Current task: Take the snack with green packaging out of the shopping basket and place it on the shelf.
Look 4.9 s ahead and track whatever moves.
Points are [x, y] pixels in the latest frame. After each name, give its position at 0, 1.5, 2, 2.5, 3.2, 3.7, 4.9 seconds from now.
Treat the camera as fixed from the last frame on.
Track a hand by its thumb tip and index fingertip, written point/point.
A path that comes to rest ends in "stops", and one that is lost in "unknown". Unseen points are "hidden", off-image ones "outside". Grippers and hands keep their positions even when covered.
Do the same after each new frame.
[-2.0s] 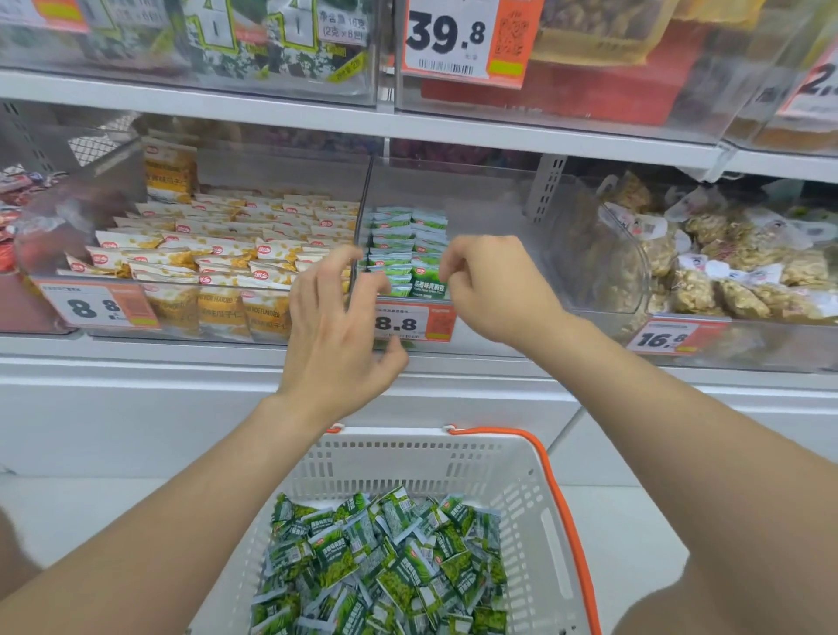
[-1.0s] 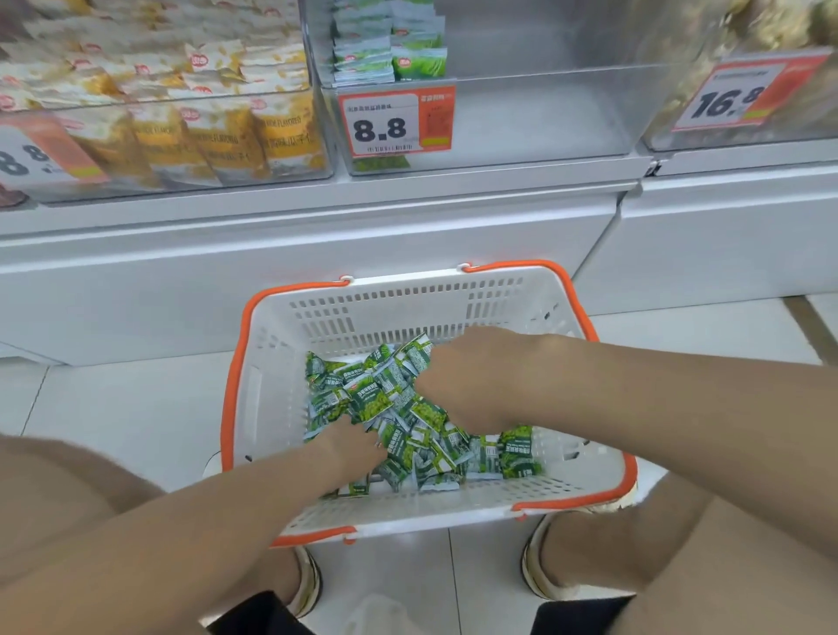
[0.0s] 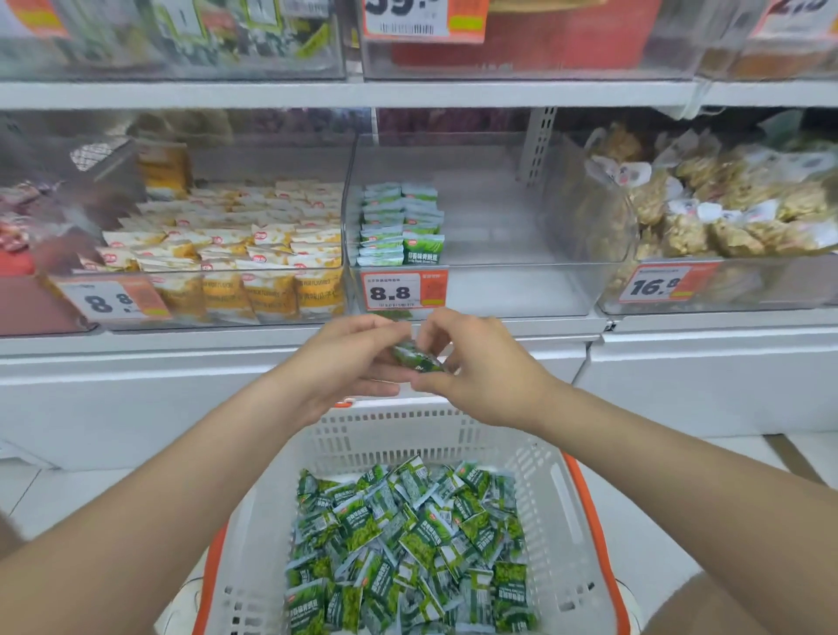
green snack packet: [416, 357] [422, 254] stops
green snack packet: hidden hidden hidden hidden [432, 534] [472, 399] [424, 260]
left hand: [410, 326]/[413, 341] [361, 278]/[363, 268] [351, 290]/[355, 260] [368, 546]/[386, 536] [427, 545]/[427, 534] [477, 424]/[452, 394] [376, 284]/[383, 262]
right hand: [411, 381]/[427, 353] [424, 264]/[449, 244] [421, 294]/[433, 299] [468, 520]/[471, 527] [480, 507]/[470, 510] [468, 387]/[478, 383] [445, 258]/[440, 256]

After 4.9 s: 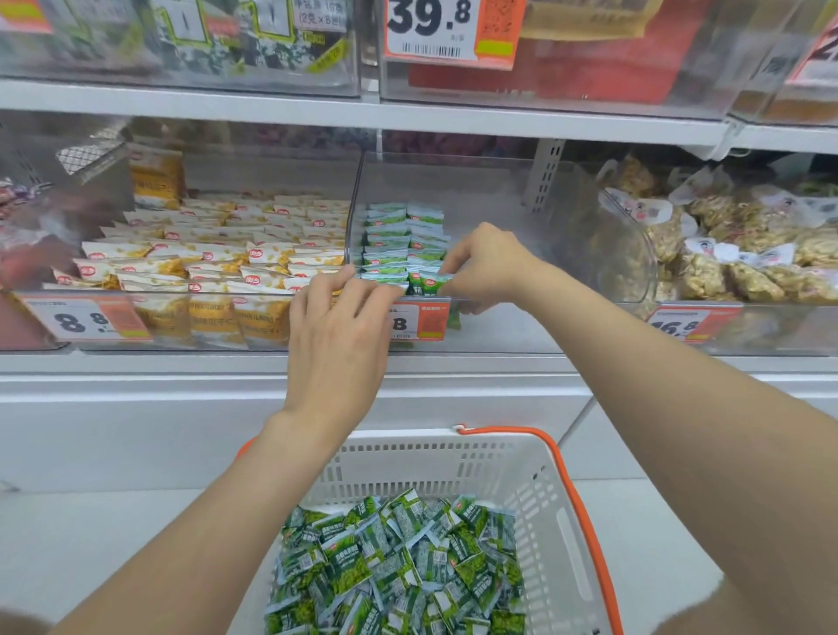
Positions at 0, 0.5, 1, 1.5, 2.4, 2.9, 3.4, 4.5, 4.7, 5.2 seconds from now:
green snack packet: hidden hidden hidden hidden [421, 475] [434, 362] [451, 262] [448, 322] stops
left hand: [379, 316]/[388, 292] [380, 317]/[388, 293] [385, 389]/[402, 375] outside [416, 459]/[426, 459] [415, 320]/[424, 348] [393, 264]/[401, 269] [393, 311]/[384, 298] [416, 400]/[391, 406] outside
right hand: [452, 289]/[448, 285] [440, 275]/[457, 284] [432, 475]/[438, 467] [402, 610]/[398, 622] [425, 474]/[445, 466] [430, 383]/[440, 377] [443, 280]/[463, 268] [467, 271]/[465, 291] [459, 430]/[468, 438] outside

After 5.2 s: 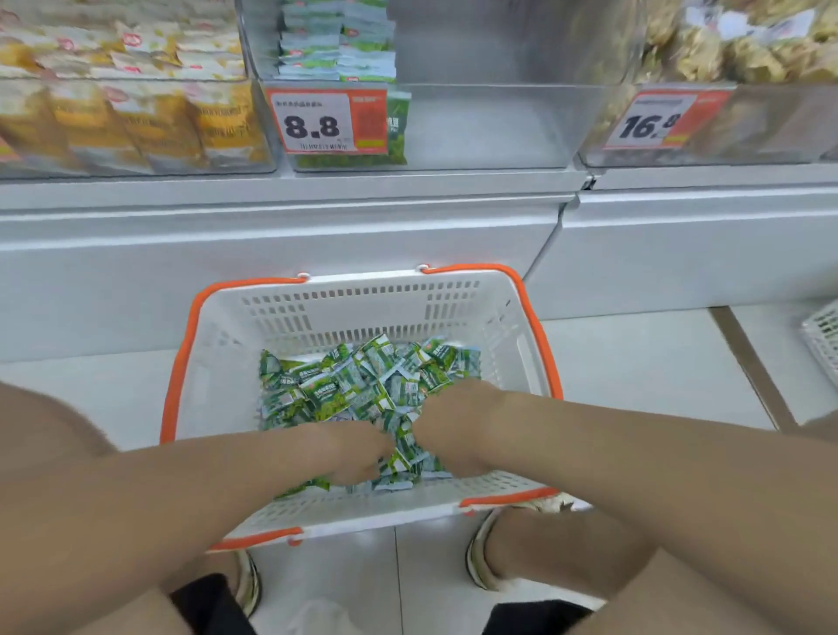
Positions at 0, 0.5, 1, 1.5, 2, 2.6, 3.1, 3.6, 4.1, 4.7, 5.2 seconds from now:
green snack packet: hidden hidden [410, 475] [424, 367] [420, 153] [421, 29] [418, 86] [380, 103] [380, 98] [371, 73] [371, 73]
left hand: [375, 465]/[380, 456] [383, 474]/[387, 486] [392, 483]/[399, 483] [424, 340]/[432, 342] [389, 113]/[408, 132] outside [373, 87]/[358, 71] [355, 68]/[351, 55] [316, 72]/[340, 74] [343, 27]/[322, 44] unknown
right hand: [455, 436]/[458, 444] [449, 405]/[452, 411] [454, 410]/[451, 412] [456, 350]/[441, 344] [399, 169]/[450, 187] outside/[426, 3] [410, 68]/[413, 48] [400, 91]/[387, 94] [393, 130]/[410, 121] [427, 65]/[400, 97] [443, 364]/[439, 367]

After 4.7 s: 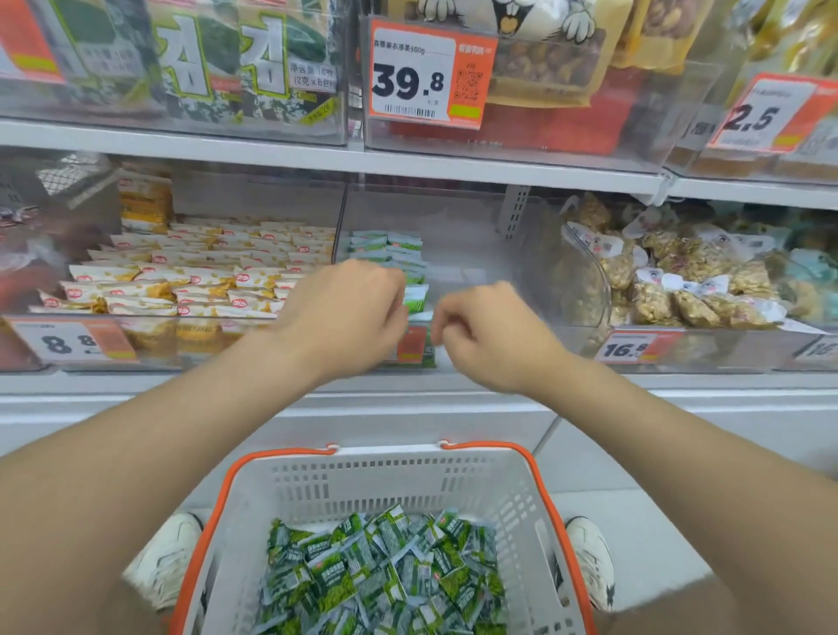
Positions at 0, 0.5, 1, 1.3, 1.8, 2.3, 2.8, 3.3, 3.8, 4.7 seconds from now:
clear plastic shelf bin: [461, 278] [461, 278] [461, 278] [461, 278] [461, 278] [461, 278] [461, 278] [461, 278] [461, 278] [468, 308]
green snack packet: hidden hidden [390, 538] [389, 510] [411, 396] [468, 273] [443, 259] [430, 251] [436, 266] [436, 266]
right hand: [461, 329]/[439, 342] [460, 554]/[455, 556] [417, 569]/[401, 554] [367, 519]/[382, 498] [400, 393]/[411, 380] [461, 271]/[476, 271] [456, 256]/[462, 253] [443, 251]/[447, 244] [453, 307]/[454, 319] [489, 392]/[480, 360]

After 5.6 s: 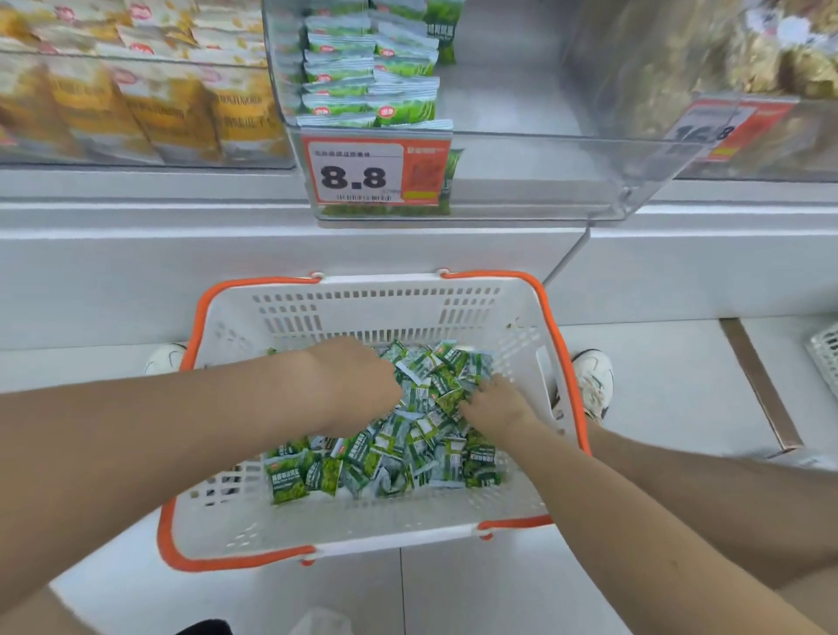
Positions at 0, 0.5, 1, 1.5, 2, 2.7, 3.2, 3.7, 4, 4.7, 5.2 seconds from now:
green snack packet: [469, 399] [412, 346] [376, 305] outside [452, 46] [449, 35] stops
green snack packet: hidden hidden hidden hidden hidden hidden hidden [460, 467] [451, 433] [461, 159] outside
left hand: [360, 386]/[349, 400] [347, 344]/[368, 340] [354, 253]/[350, 268] [368, 40]/[381, 25] [396, 56]/[336, 86] [423, 39]/[404, 61] [416, 380]/[390, 385] [420, 387]/[398, 387] [405, 366]/[394, 373] [423, 201]/[418, 210] [406, 34]/[395, 56]
right hand: [490, 423]/[472, 400] [393, 344]/[397, 343] [350, 319]/[357, 294] outside [457, 44]/[462, 41] outside/[493, 11] [490, 428]/[491, 431] [481, 472]/[466, 469] [469, 421]/[450, 425] [434, 147]/[440, 144] outside

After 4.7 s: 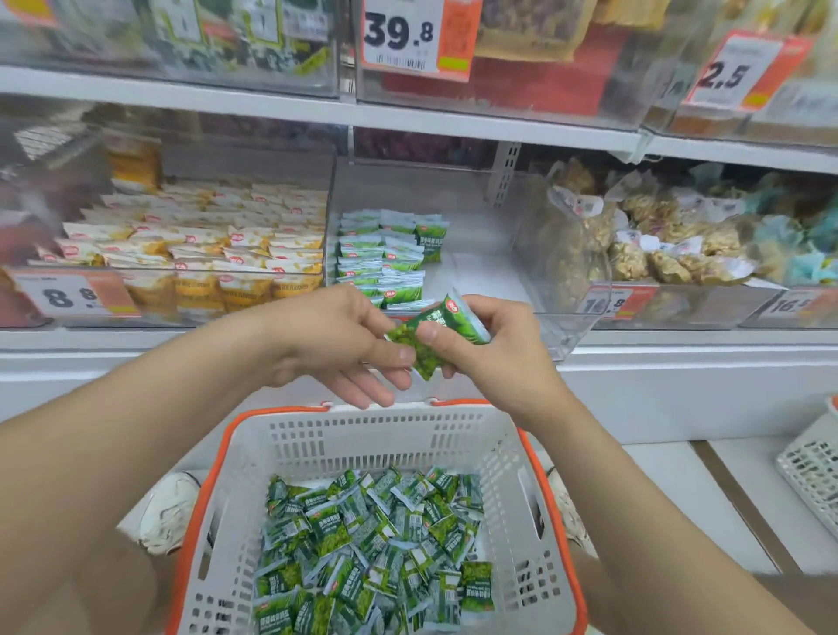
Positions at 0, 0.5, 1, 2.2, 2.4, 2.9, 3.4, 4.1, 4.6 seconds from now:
green snack packet: [437, 334] [465, 240] [437, 249] [427, 248] stops
green snack packet: hidden hidden hidden hidden hidden hidden [415, 481] [400, 437] [469, 267]
left hand: [415, 357]/[412, 362] [405, 269]/[398, 278] [424, 288]/[379, 289] [424, 477]/[401, 487] [412, 494]/[393, 501] unknown
right hand: [421, 328]/[425, 324] [456, 233]/[467, 237] [443, 250]/[455, 231] [458, 470]/[457, 476] [474, 542]/[469, 545] unknown

